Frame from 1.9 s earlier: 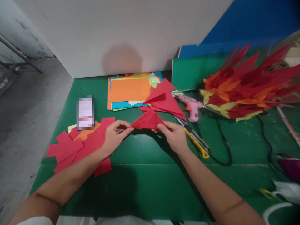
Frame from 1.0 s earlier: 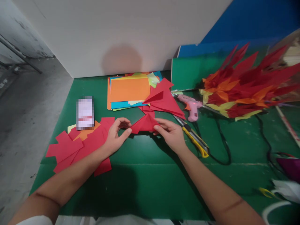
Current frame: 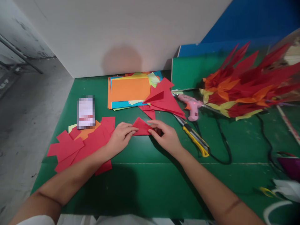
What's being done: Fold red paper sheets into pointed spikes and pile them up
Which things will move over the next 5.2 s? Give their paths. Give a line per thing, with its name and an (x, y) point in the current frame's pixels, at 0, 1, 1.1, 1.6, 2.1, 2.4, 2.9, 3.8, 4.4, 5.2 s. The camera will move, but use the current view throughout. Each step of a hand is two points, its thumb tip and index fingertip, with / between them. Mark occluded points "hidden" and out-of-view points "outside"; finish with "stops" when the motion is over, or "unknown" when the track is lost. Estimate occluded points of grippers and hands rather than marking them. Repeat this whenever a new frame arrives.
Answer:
left hand: (134, 131)/(139, 131) (133, 133)/(137, 134) (133, 132)/(136, 133) (134, 131)/(136, 130) (134, 131)/(136, 130) (134, 132)/(137, 128) (134, 129)/(136, 121) (134, 128)/(136, 129) (131, 128)/(136, 131) (132, 130)/(137, 133)
right hand: (149, 129)/(147, 123) (148, 132)/(147, 134) (151, 133)/(152, 136) (158, 131)/(158, 130) (157, 131)/(156, 130) (157, 128)/(153, 124) (149, 130)/(144, 125) (148, 129)/(145, 131) (149, 131)/(146, 134) (148, 134)/(142, 135)

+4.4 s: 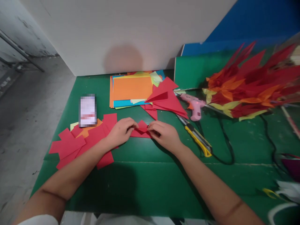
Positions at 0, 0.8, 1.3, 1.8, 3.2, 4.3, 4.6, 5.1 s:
red folded paper spike: (142, 130) (142, 129) (142, 128) (140, 128) (141, 129) (150, 133) stops
left hand: (133, 127)/(137, 130) (133, 129)/(138, 132) (138, 137)/(142, 136) (137, 145)/(144, 136) (139, 147)/(144, 137) (139, 129)/(134, 124) (140, 128)/(136, 126) (137, 126)/(131, 128)
right hand: (151, 130)/(148, 133) (150, 133)/(144, 134) (149, 133)/(145, 134) (151, 133)/(143, 131) (152, 135)/(143, 129) (152, 133)/(151, 115) (151, 133)/(149, 118) (152, 131)/(151, 123)

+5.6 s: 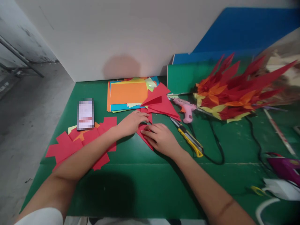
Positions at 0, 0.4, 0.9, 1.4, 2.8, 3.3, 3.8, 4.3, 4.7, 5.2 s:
red folded paper spike: (145, 131) (146, 127) (149, 124) (151, 120) (149, 117) hidden hidden hidden (149, 115) (149, 115)
creased red paper sheet: (155, 99) (155, 99) (155, 99) (155, 99) (143, 100) (148, 116) (138, 127) (140, 125) (143, 133) (143, 139)
left hand: (140, 121)/(147, 125) (150, 119)/(151, 120) (150, 116)/(155, 117) (146, 117)/(153, 116) (128, 110)/(125, 106) (133, 129)/(134, 116) (131, 124)/(132, 122) (133, 129)/(135, 127) (141, 146)/(145, 138) (136, 140)/(138, 129)
right hand: (145, 136)/(141, 133) (144, 135)/(143, 128) (146, 129)/(149, 119) (150, 125)/(151, 118) (153, 124)/(153, 119) (156, 129)/(151, 121) (152, 135)/(144, 133) (153, 133)/(151, 133) (155, 130)/(153, 129) (149, 132)/(155, 136)

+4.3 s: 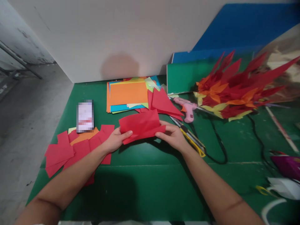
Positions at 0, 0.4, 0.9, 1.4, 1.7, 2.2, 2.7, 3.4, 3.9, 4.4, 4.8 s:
creased red paper sheet: (141, 126) (144, 134) (144, 140) (146, 142) (144, 143) (143, 135) (143, 134) (146, 139) (146, 139) (147, 141) (147, 142)
left hand: (134, 130)/(136, 128) (142, 148)/(147, 139) (138, 141)/(139, 130) (140, 142)/(135, 151) (143, 141)/(136, 143) (139, 136)/(133, 139) (139, 134)/(131, 130) (141, 137)/(136, 137) (141, 138)/(142, 136) (140, 140)/(144, 132) (140, 141)/(145, 131)
right hand: (154, 134)/(152, 133) (156, 130)/(154, 129) (150, 133)/(156, 137) (152, 129)/(160, 135) (151, 132)/(155, 128) (146, 136)/(143, 134) (145, 135)/(144, 132) (148, 133)/(147, 130) (148, 131)/(147, 129) stops

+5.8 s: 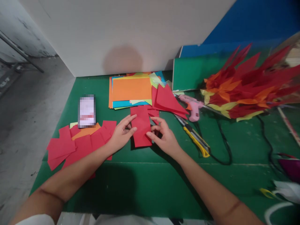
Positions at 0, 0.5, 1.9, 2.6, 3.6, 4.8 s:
creased red paper sheet: (141, 126) (143, 127) (138, 125) (138, 130) stops
left hand: (136, 127)/(136, 116) (138, 129)/(138, 117) (133, 131)/(136, 114) (132, 133)/(137, 118) (131, 124)/(135, 123) (137, 130)/(138, 125)
right hand: (147, 133)/(150, 120) (147, 134)/(151, 119) (145, 136)/(147, 120) (143, 137)/(137, 132) (143, 138)/(135, 133) (146, 130)/(141, 129)

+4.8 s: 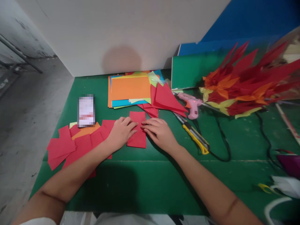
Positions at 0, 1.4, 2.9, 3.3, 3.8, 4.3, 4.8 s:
creased red paper sheet: (137, 130) (137, 130) (137, 129) (137, 129) (139, 141) (138, 145) (138, 145)
left hand: (137, 129)/(137, 124) (139, 135)/(139, 122) (138, 130)/(136, 124) (135, 127)/(137, 125) (133, 124)/(134, 123) (132, 123)/(139, 127) (134, 125)/(138, 126)
right hand: (146, 129)/(141, 128) (153, 121)/(146, 114) (153, 131)/(145, 117) (148, 129)/(142, 130) (149, 137)/(144, 143) (149, 141)/(144, 147) (147, 142)/(142, 144)

